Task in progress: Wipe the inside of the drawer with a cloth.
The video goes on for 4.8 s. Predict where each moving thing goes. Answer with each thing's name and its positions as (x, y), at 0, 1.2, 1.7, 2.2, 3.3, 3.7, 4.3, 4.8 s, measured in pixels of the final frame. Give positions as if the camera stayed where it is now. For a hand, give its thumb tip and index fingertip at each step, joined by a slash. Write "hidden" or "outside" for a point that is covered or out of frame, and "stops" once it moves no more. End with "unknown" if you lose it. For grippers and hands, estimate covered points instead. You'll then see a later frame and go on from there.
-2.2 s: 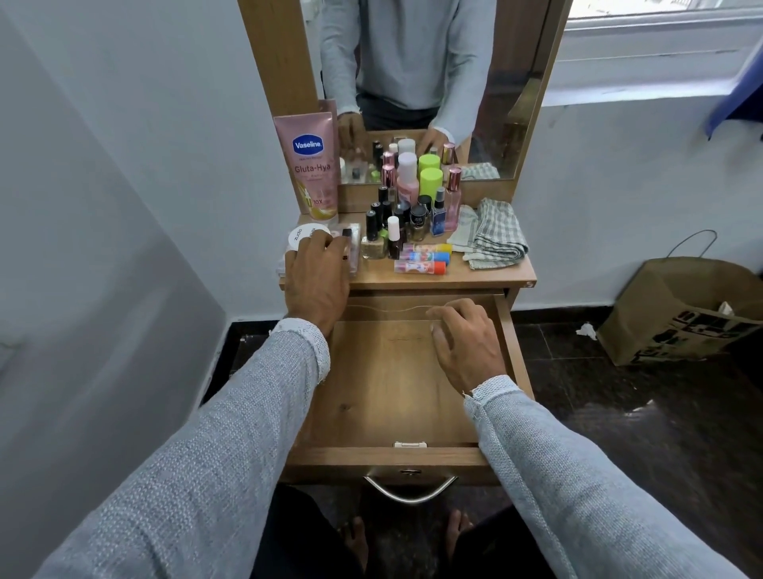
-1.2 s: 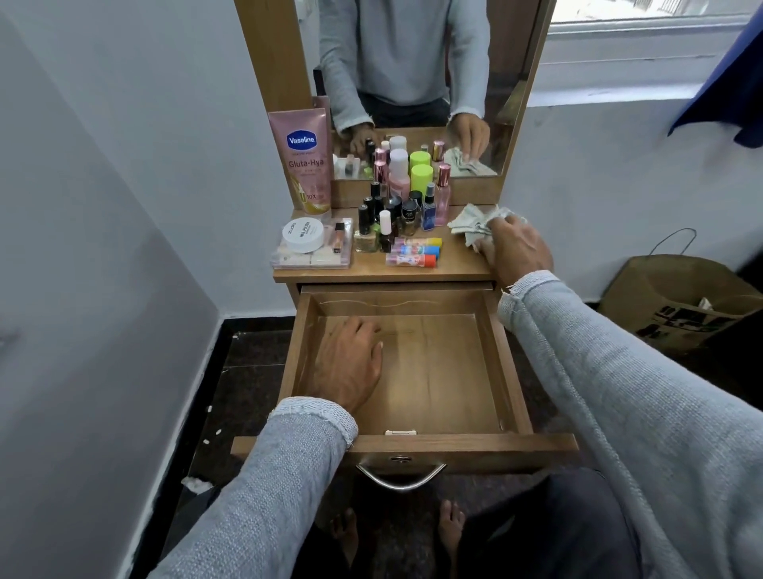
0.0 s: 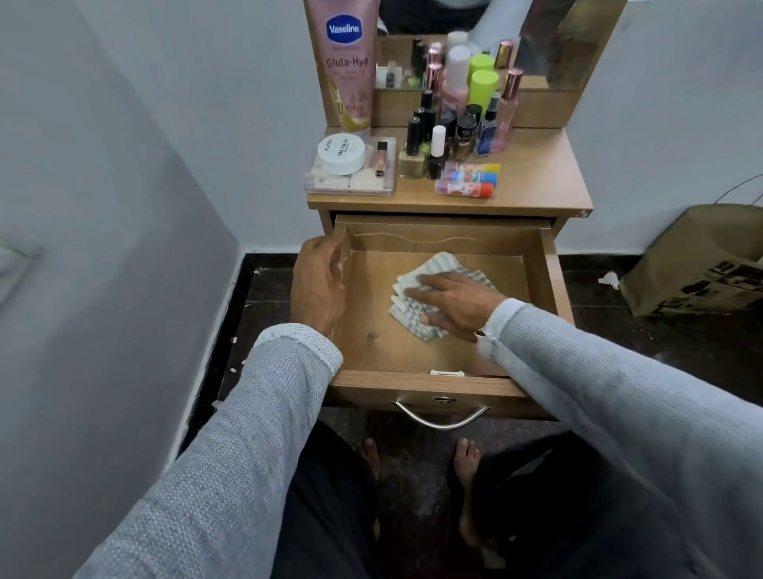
green and white checked cloth: (432, 296) (410, 273) (478, 276) (395, 288) (368, 342) (358, 277) (357, 292) (347, 339)
left hand: (330, 262)/(343, 233) (330, 268)/(344, 238) (334, 268)/(345, 236) (335, 267)/(343, 236) (336, 269)/(335, 236) (332, 264)/(328, 242) (333, 267)/(330, 246) (333, 268)/(329, 249)
right hand: (422, 315)/(407, 289) (411, 279)/(399, 258) (481, 280)/(478, 262) (389, 291)/(387, 272) (368, 340)/(349, 321) (358, 257)/(349, 248) (357, 277)/(354, 265) (332, 366)/(342, 340)

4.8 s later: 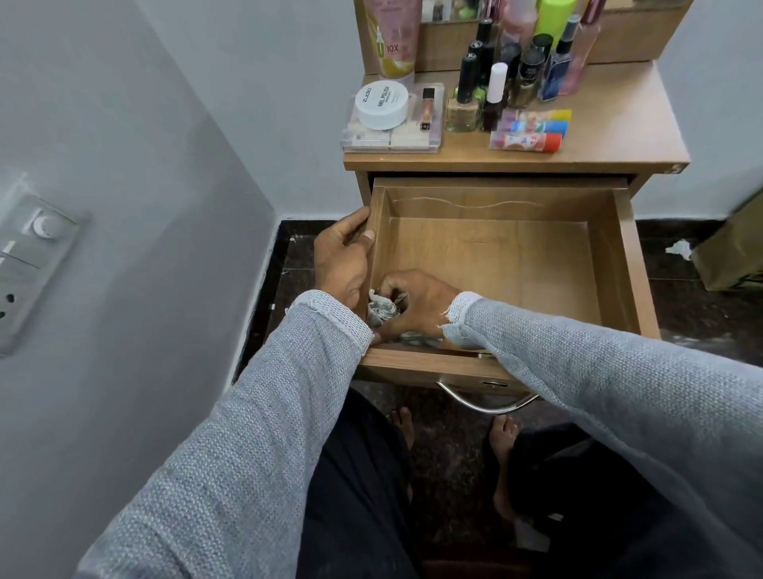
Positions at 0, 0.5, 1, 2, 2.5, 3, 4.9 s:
green and white checked cloth: (386, 313) (380, 310) (390, 318) (462, 209) (463, 207) (524, 205) hidden
right hand: (370, 340)/(380, 313) (385, 313)/(384, 302) (392, 321)/(385, 312) (488, 246)/(470, 219) (480, 231)/(454, 208) (520, 234)/(506, 211) unknown

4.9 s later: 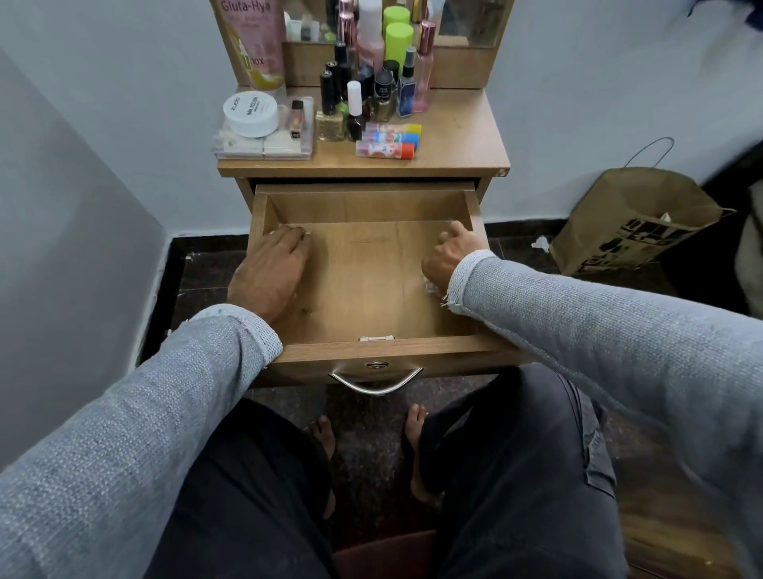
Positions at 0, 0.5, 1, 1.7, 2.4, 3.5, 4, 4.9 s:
green and white checked cloth: hidden hidden hidden (319, 235) (298, 328) (402, 238) (413, 226) (497, 65)

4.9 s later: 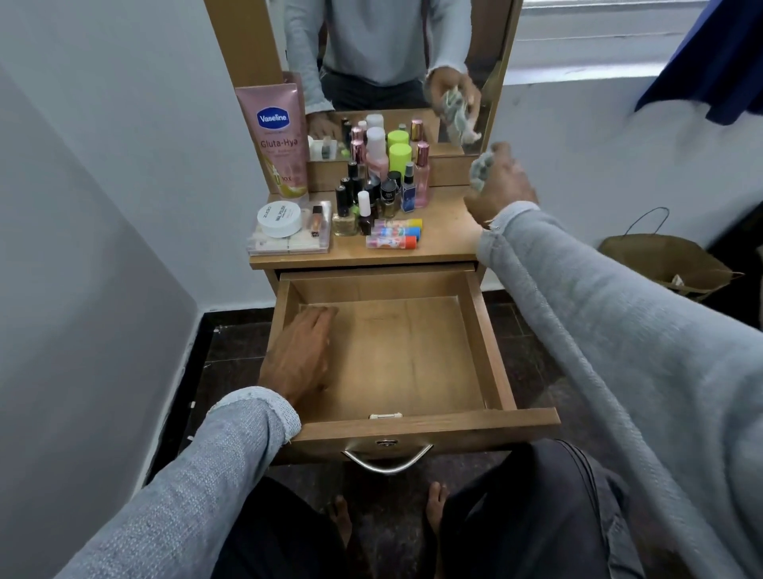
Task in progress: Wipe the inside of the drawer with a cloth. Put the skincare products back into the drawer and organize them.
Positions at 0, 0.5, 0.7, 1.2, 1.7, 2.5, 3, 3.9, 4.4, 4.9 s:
green and white checked cloth: (482, 172) (450, 217) (463, 211) stops
beige nail polish with black cap: (343, 214) (343, 214) (343, 214) (343, 214) (343, 214) (347, 214) (339, 216) (324, 336) stops
lime green nail polish with black cap: hidden hidden hidden hidden hidden (351, 200) (346, 205) (336, 315) (336, 323) (336, 322)
left hand: (321, 344)/(333, 306) (321, 336)/(331, 305) (321, 337)/(331, 305) (324, 338)/(331, 306) (324, 332)/(333, 307) (347, 194)/(340, 184) (332, 185)/(335, 172) (321, 328)/(321, 319) (319, 333)/(324, 322) (301, 328)/(298, 302)
right hand: (478, 193)/(491, 154) (453, 234)/(445, 223) (450, 229)/(448, 218) (443, 225)/(448, 205) (448, 217)/(448, 200) (358, 177)/(349, 169) (350, 180)/(339, 178) (341, 299)/(331, 290) (339, 313)/(324, 306) (338, 358)/(343, 312)

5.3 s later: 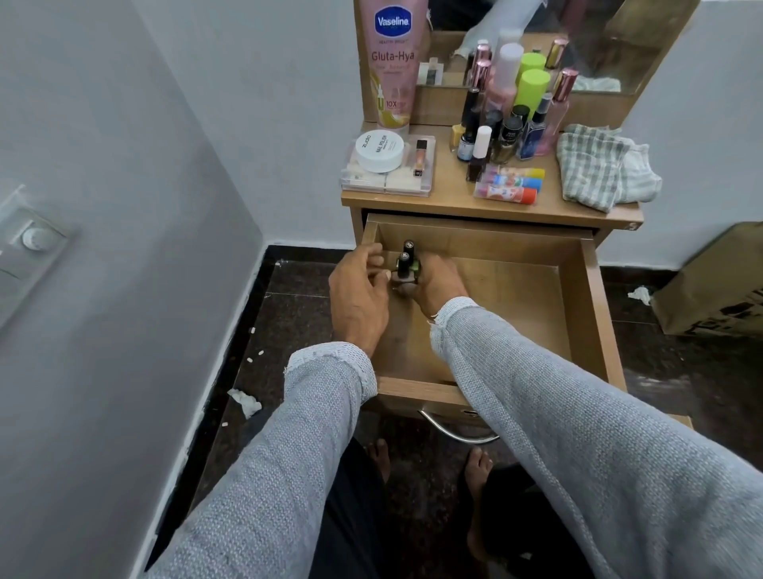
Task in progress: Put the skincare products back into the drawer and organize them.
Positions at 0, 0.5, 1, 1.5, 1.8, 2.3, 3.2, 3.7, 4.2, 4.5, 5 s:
beige nail polish with black cap: (403, 271) (390, 256) (388, 252) stops
lime green nail polish with black cap: (410, 259) (395, 245) (392, 239) stops
yellow nail polish with black cap: (459, 134) (459, 134) (459, 134) (459, 134) (459, 134) (459, 134) (455, 133) (442, 87) (405, 273) (395, 273) (395, 273)
left hand: (384, 271)/(378, 243) (392, 291)/(398, 281) (404, 315)/(391, 269) (405, 299)/(403, 256) (412, 280)/(413, 251) (410, 276)/(412, 251) (408, 280)/(407, 257) (388, 266)/(397, 244) (373, 268)/(366, 243) (370, 270)/(364, 243) (364, 272)/(363, 242)
right hand: (404, 287)/(411, 270) (403, 254)/(402, 249) (397, 261)/(401, 246) (413, 258)/(412, 242) (451, 185)/(452, 182) (465, 89)/(472, 79) (471, 80)/(465, 75) (449, 38)/(440, 36) (404, 254)/(400, 245) (397, 265)/(399, 243) (408, 296)/(412, 273)

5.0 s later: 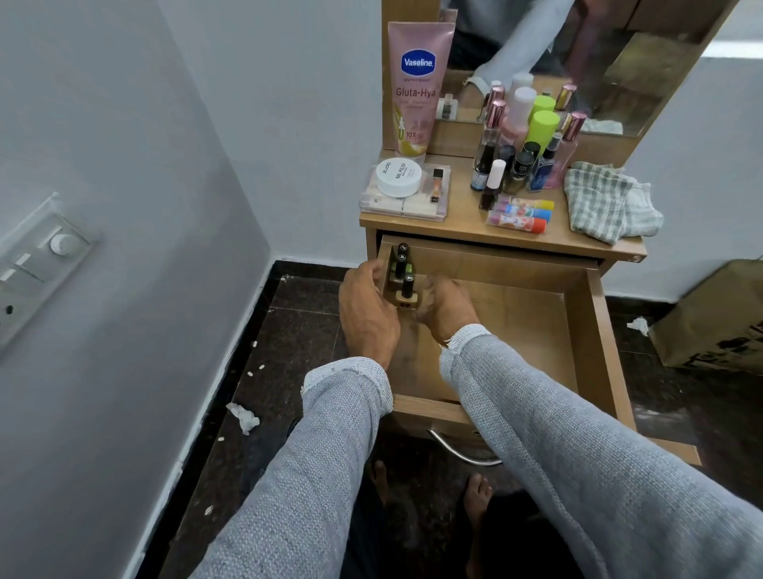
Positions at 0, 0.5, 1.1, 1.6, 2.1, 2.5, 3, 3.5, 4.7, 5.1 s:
dark nail polish with white cap: (492, 186) (492, 186) (492, 186) (492, 186) (491, 188) (491, 190) (475, 184) (430, 274) (420, 269) (422, 265)
left hand: (379, 290)/(379, 261) (377, 288)/(380, 261) (377, 288)/(383, 262) (377, 289)/(383, 262) (390, 283)/(397, 255) (392, 285)/(400, 258) (393, 284)/(399, 259) (403, 295)/(414, 278) (416, 302)/(430, 292) (428, 291)/(432, 282)
right hand: (419, 316)/(423, 294) (408, 307)/(408, 302) (398, 304)/(412, 302) (401, 312)/(408, 304) (484, 150)/(482, 157) (486, 160)/(501, 154) (475, 164)/(479, 158) (428, 267)/(431, 260) (423, 284)/(432, 278) (448, 249)/(457, 259)

